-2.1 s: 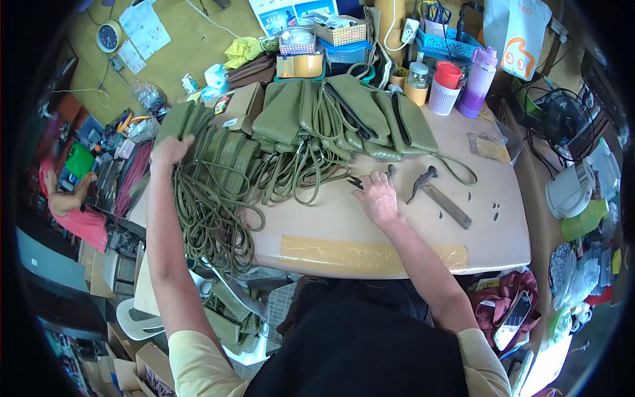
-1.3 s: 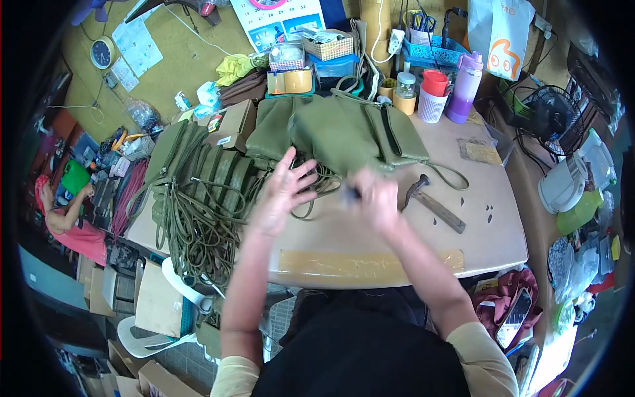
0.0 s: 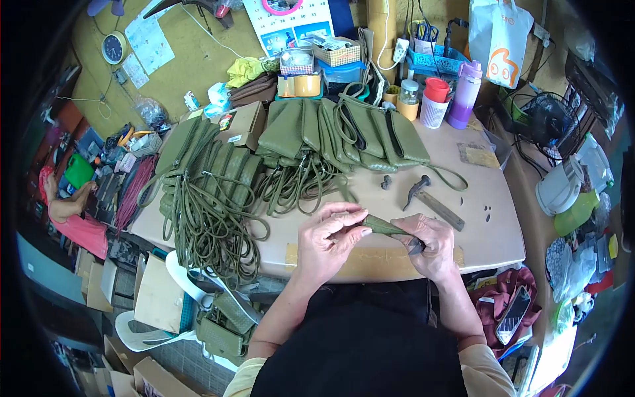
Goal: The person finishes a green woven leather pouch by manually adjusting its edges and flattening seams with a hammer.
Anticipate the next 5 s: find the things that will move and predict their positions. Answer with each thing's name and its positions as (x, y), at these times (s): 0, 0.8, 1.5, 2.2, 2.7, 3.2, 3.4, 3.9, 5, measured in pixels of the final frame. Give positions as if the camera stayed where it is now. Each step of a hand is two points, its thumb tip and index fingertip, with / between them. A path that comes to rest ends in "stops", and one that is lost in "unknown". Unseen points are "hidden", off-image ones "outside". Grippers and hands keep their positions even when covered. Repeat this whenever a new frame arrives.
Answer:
green woven leather pouch: (382, 226) (368, 213) (386, 208) (363, 215) (352, 237) (350, 235) (351, 234) (349, 233) (355, 233)
black thread snips: (419, 243) (374, 217) (411, 227) (404, 232) (441, 244) (417, 246) (420, 240) (401, 253) (409, 247)
left hand: (366, 229)/(364, 206) (348, 209)/(352, 211) (356, 239)/(353, 235) (382, 240)/(380, 234) (387, 237)/(385, 241) (390, 247)/(399, 238) (395, 246)/(398, 241) (390, 239)/(388, 238) (376, 251)/(383, 230)
right hand: (402, 238)/(396, 222) (383, 229)/(385, 206) (380, 234)/(393, 204) (383, 245)/(378, 216) (423, 246)/(425, 237) (403, 244)/(407, 243) (404, 242)/(406, 242) (393, 254)/(395, 248) (401, 250)/(405, 229)

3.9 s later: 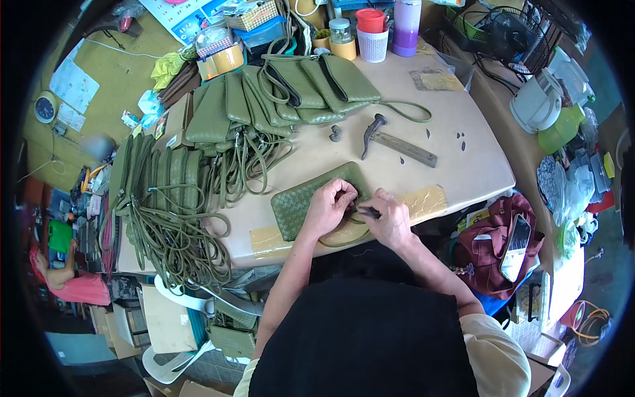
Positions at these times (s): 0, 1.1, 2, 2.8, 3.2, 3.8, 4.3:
green woven leather pouch: (309, 200) (313, 200) (332, 232) (340, 232) (346, 237) (346, 240) (341, 239)
black thread snips: (368, 211) (377, 201) (367, 182) (362, 191) (362, 190) (363, 188) (363, 197)
left hand: (354, 197)/(352, 195) (341, 215)/(341, 190) (355, 230)/(350, 186) (325, 203)/(326, 172) (314, 209)/(325, 195) (327, 210)/(331, 203) (326, 198)/(322, 202)
right hand: (362, 213)/(362, 205) (369, 207)/(368, 180) (378, 184)/(355, 190) (338, 206)/(351, 173) (355, 194)/(344, 188) (350, 202)/(350, 202) (350, 204)/(356, 189)

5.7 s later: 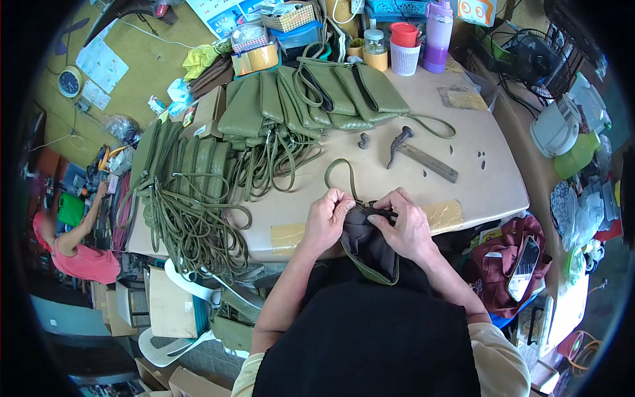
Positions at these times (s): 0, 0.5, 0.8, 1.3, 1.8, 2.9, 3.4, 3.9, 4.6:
green woven leather pouch: (369, 246) (368, 242) (374, 245) (373, 247) (357, 238) (374, 237) (345, 204) (355, 218) (333, 233)
black thread snips: (382, 212) (385, 215) (386, 213) (388, 210) (402, 210) (415, 176) (420, 195) (407, 201) (403, 176)
left hand: (351, 199)/(346, 205) (348, 196)/(344, 202) (344, 197)/(341, 203) (351, 235)/(342, 224) (325, 199)/(318, 176) (345, 223)/(335, 179) (343, 217)/(328, 210) (320, 217)/(324, 200) (323, 212)/(317, 214)
right hand: (374, 220)/(383, 207) (374, 219)/(386, 208) (373, 214)/(388, 202) (370, 224)/(373, 206) (375, 222)/(383, 207) (393, 187)/(388, 191) (397, 207)/(393, 199) (376, 207)/(378, 196) (363, 191)/(366, 177)

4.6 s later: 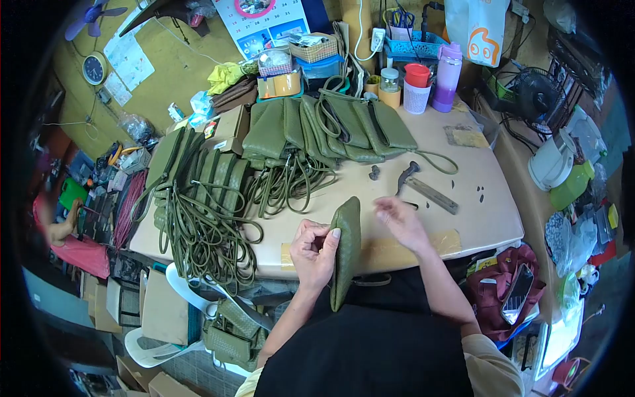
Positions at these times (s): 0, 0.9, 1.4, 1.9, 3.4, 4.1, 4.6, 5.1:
green woven leather pouch: (345, 250) (353, 256) (361, 259) (359, 266) (372, 269) (381, 272) (367, 274) (367, 277)
black thread snips: (409, 205) (400, 204) (400, 204) (400, 204) (400, 204) (400, 204) (390, 204) (370, 217)
left hand: (338, 231)/(332, 232) (362, 210)/(372, 227) (356, 222)/(360, 212) (346, 234)/(343, 223) (352, 229)/(355, 225) (356, 227)/(351, 220) (341, 223)/(346, 235) (349, 226)/(351, 239)
right hand: (373, 216)/(375, 205) (376, 245)/(359, 225) (384, 243)/(363, 227) (393, 248)/(361, 231) (361, 224)/(359, 220) (357, 211)/(359, 211) (390, 205)/(393, 200) (373, 210)/(368, 211)

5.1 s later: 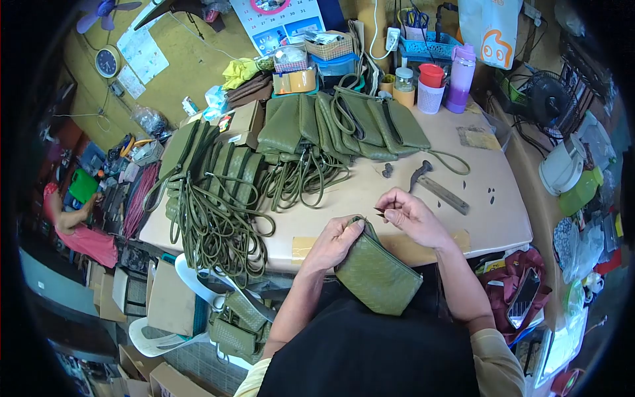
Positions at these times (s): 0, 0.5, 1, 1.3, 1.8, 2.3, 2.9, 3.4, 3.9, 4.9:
green woven leather pouch: (377, 272) (378, 274) (378, 272) (379, 274) (379, 274) (387, 272) (382, 269) (379, 250) (392, 232) (343, 232)
black thread snips: (383, 212) (386, 218) (383, 209) (385, 216) (391, 215) (390, 193) (403, 198) stops
left hand: (362, 221)/(363, 235) (365, 222)/(368, 234) (368, 221)/(367, 235) (368, 224)/(373, 232) (367, 225)/(372, 235) (364, 229)/(361, 229) (369, 228)/(357, 227) (354, 229)/(349, 222) (345, 229)/(346, 214) (353, 244)/(364, 227)
right hand: (386, 206)/(381, 206) (373, 226)/(372, 217) (382, 213)/(378, 206) (375, 226)/(372, 219) (376, 225)/(375, 219) (377, 201)/(380, 200) (359, 238)/(360, 218) (393, 214)/(394, 208) (416, 201)/(417, 197) (387, 217)/(385, 204)

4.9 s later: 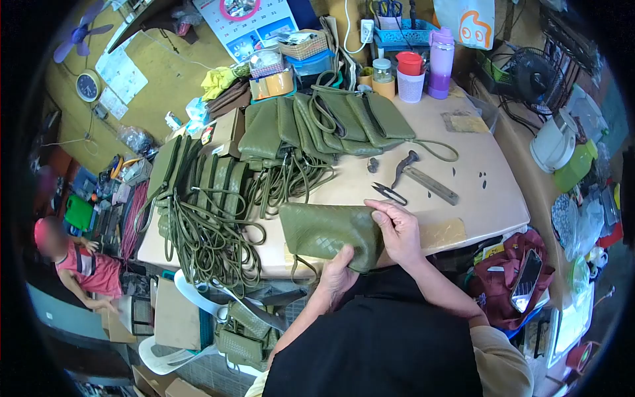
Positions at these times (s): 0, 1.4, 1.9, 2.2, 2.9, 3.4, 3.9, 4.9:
green woven leather pouch: (330, 234) (321, 239) (328, 238) (325, 239) (331, 245) (327, 243) (351, 250) (348, 251)
left hand: (341, 246)/(352, 226) (333, 235)/(336, 225) (345, 238)/(347, 227) (348, 240)/(345, 228) (330, 235)/(333, 226) (338, 238)/(338, 228) (332, 238)/(339, 226) (335, 234)/(335, 222)
right hand: (374, 214)/(370, 202) (354, 234)/(358, 220) (359, 232)/(364, 226) (352, 233)/(353, 223) (356, 236)/(359, 228) (352, 237)/(357, 227) (360, 235)/(367, 229) (357, 226)/(362, 224)

